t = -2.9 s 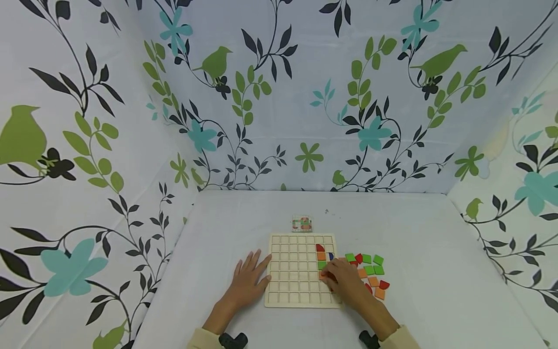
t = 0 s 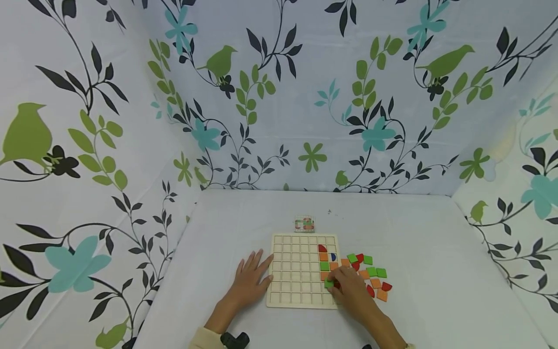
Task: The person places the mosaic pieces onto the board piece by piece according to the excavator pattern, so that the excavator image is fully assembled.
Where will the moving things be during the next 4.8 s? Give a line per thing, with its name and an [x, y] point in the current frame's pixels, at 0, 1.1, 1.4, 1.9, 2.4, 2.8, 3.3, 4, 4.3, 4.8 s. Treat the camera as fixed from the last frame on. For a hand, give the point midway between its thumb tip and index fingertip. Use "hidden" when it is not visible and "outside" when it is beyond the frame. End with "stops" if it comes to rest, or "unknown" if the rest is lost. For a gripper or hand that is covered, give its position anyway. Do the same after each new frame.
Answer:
green square tile: [368, 260] [368, 260] [368, 260] [368, 260] [368, 257] [368, 255] [368, 249] [320, 240] [313, 247] [313, 248]
right hand: [322, 284] [319, 285] [321, 288] [320, 290] [349, 261] [358, 255] [360, 250] [315, 241] [307, 248] [313, 247]

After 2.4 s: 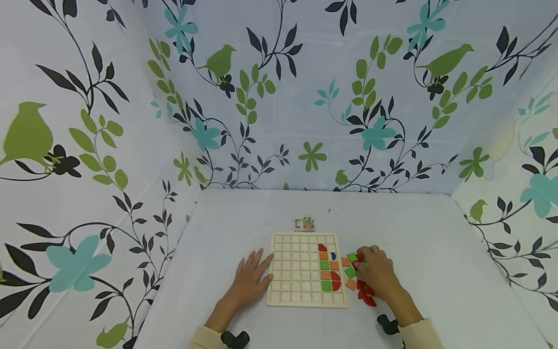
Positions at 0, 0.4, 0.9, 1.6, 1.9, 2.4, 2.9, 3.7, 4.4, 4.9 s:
green square tile: [368, 256] [368, 254] [368, 249] [320, 240] [313, 246] stops
red quarter-circle tile: [359, 255] [359, 255] [359, 255] [359, 255] [359, 255] [359, 255] [358, 253] [358, 246] [353, 241] [328, 242]
right hand: [349, 260] [358, 254] [360, 249] [315, 240] [307, 247] [313, 246] [352, 251] [352, 247] [347, 242] [322, 243]

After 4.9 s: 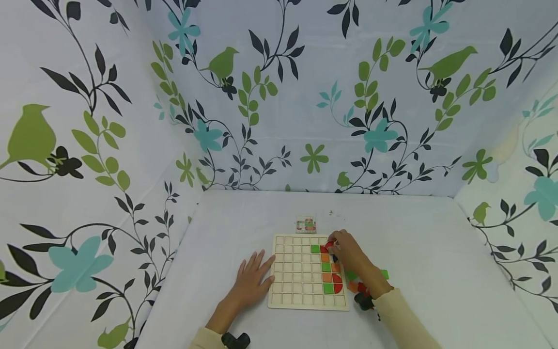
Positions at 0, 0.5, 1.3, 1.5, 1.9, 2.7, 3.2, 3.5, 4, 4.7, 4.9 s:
red quarter-circle tile: [330, 244] [316, 257] stops
green square tile: [355, 260] [355, 260] [355, 260] [355, 259] [354, 259] [361, 256] [356, 251] [340, 249] [316, 264] stops
right hand: [324, 245] [310, 259] [314, 258] [323, 253] [347, 260] [355, 256] [348, 250] [332, 249] [309, 264] stops

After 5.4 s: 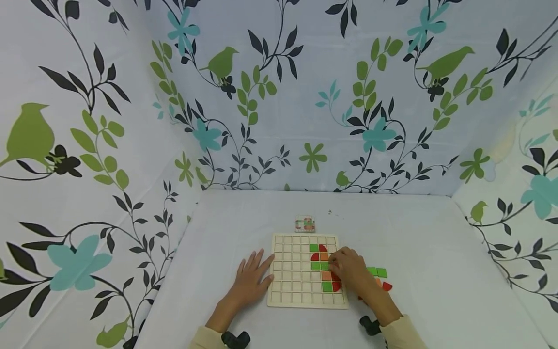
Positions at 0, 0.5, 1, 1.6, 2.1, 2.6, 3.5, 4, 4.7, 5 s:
green square tile: [372, 270] [372, 270] [371, 263] [366, 258] [349, 255] [319, 274] stops
right hand: [324, 264] [368, 268] [362, 263] [358, 257] [340, 255] [312, 273] [310, 277] [328, 272] [375, 269] [374, 266]

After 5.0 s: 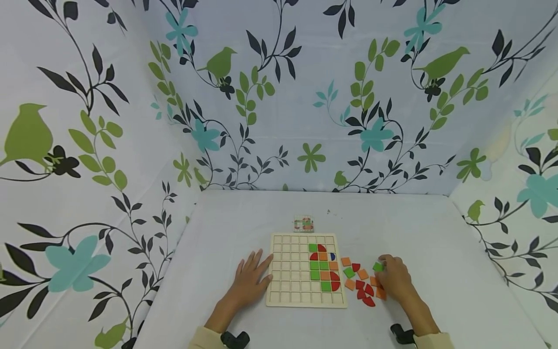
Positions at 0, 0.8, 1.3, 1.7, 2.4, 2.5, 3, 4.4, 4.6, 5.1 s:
green square tile: [378, 267] [362, 257] [326, 271] [314, 286] stops
right hand: [373, 266] [355, 256] [320, 270] [307, 287] [310, 288] [310, 288] [338, 275] [356, 265] [352, 261] [350, 256]

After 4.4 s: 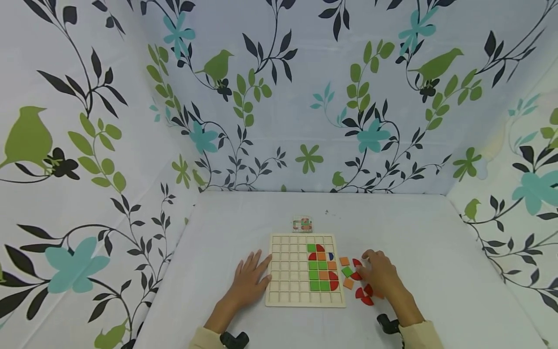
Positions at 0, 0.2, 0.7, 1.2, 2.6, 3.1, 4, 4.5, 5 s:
red quarter-circle tile: [357, 263] [356, 259] [356, 256] [339, 241] [300, 248] stops
right hand: [354, 265] [350, 260] [349, 256] [332, 241] [296, 250] [296, 249] [345, 266] [341, 261] [337, 256]

